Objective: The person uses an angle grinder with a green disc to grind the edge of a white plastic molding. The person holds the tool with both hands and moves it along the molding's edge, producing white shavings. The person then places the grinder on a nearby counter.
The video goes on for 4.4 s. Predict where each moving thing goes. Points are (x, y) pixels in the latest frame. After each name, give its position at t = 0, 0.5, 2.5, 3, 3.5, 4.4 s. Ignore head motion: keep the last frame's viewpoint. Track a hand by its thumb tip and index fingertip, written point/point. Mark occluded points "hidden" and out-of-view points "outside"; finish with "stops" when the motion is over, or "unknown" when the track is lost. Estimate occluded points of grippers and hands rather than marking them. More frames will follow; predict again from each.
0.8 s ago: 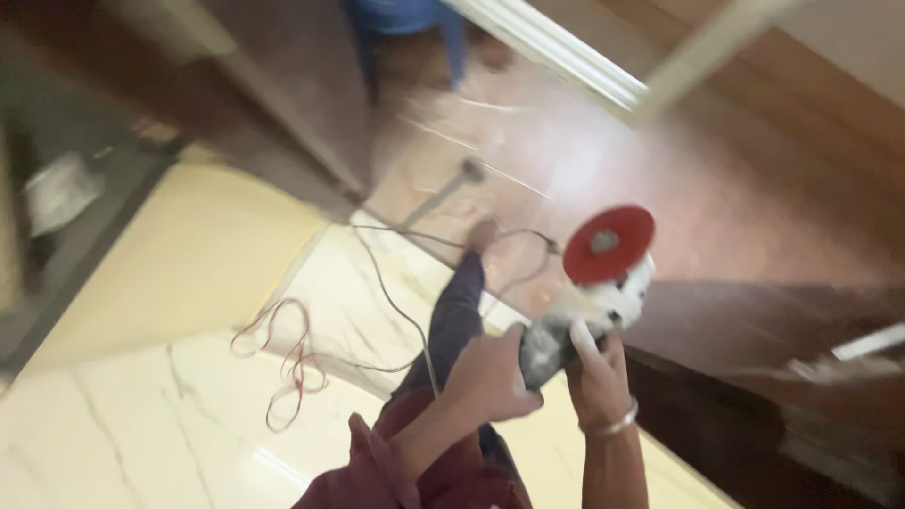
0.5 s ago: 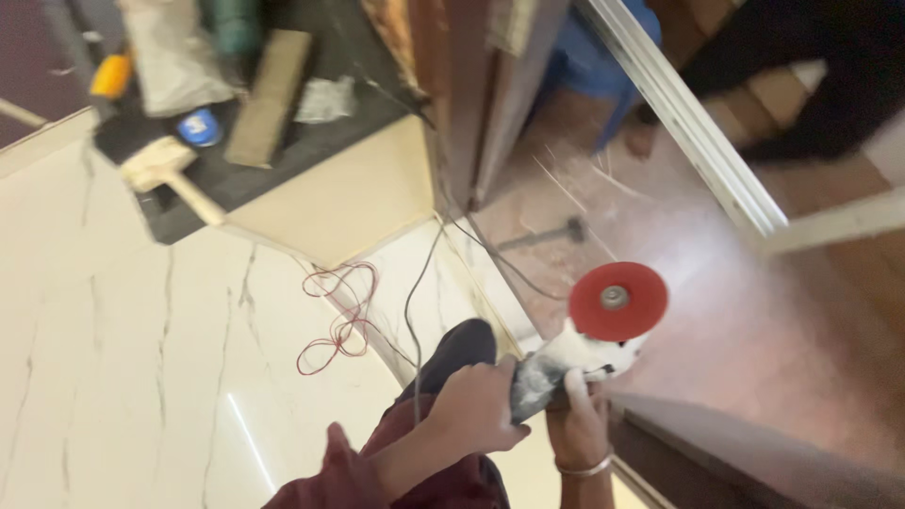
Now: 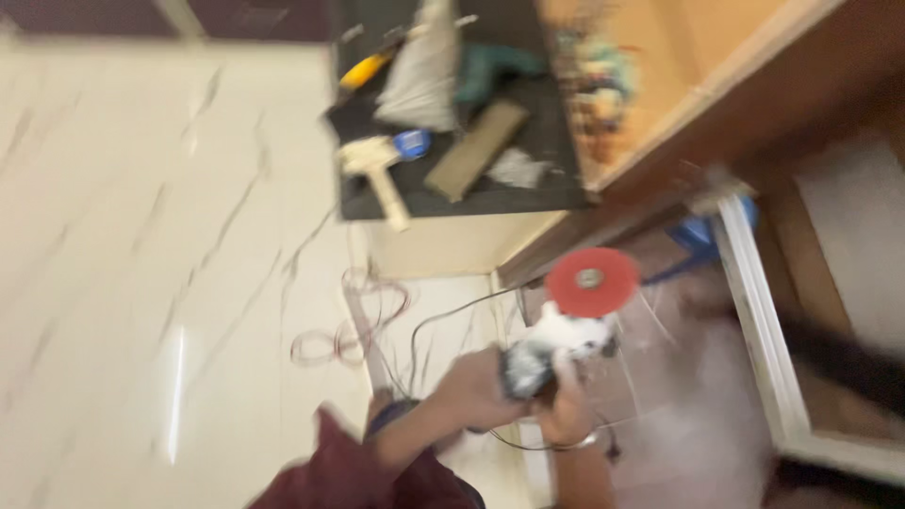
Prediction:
angle grinder with red disc: (566, 331) (575, 289) (412, 25) (433, 5) outside hidden
left hand: (538, 408)/(501, 373) (556, 377)/(521, 345) (392, 67)/(377, 46) (416, 44)/(402, 18) (404, 40)/(384, 4) (536, 296)/(545, 258)
right hand: (561, 347)/(542, 336) (593, 314)/(563, 295) unknown

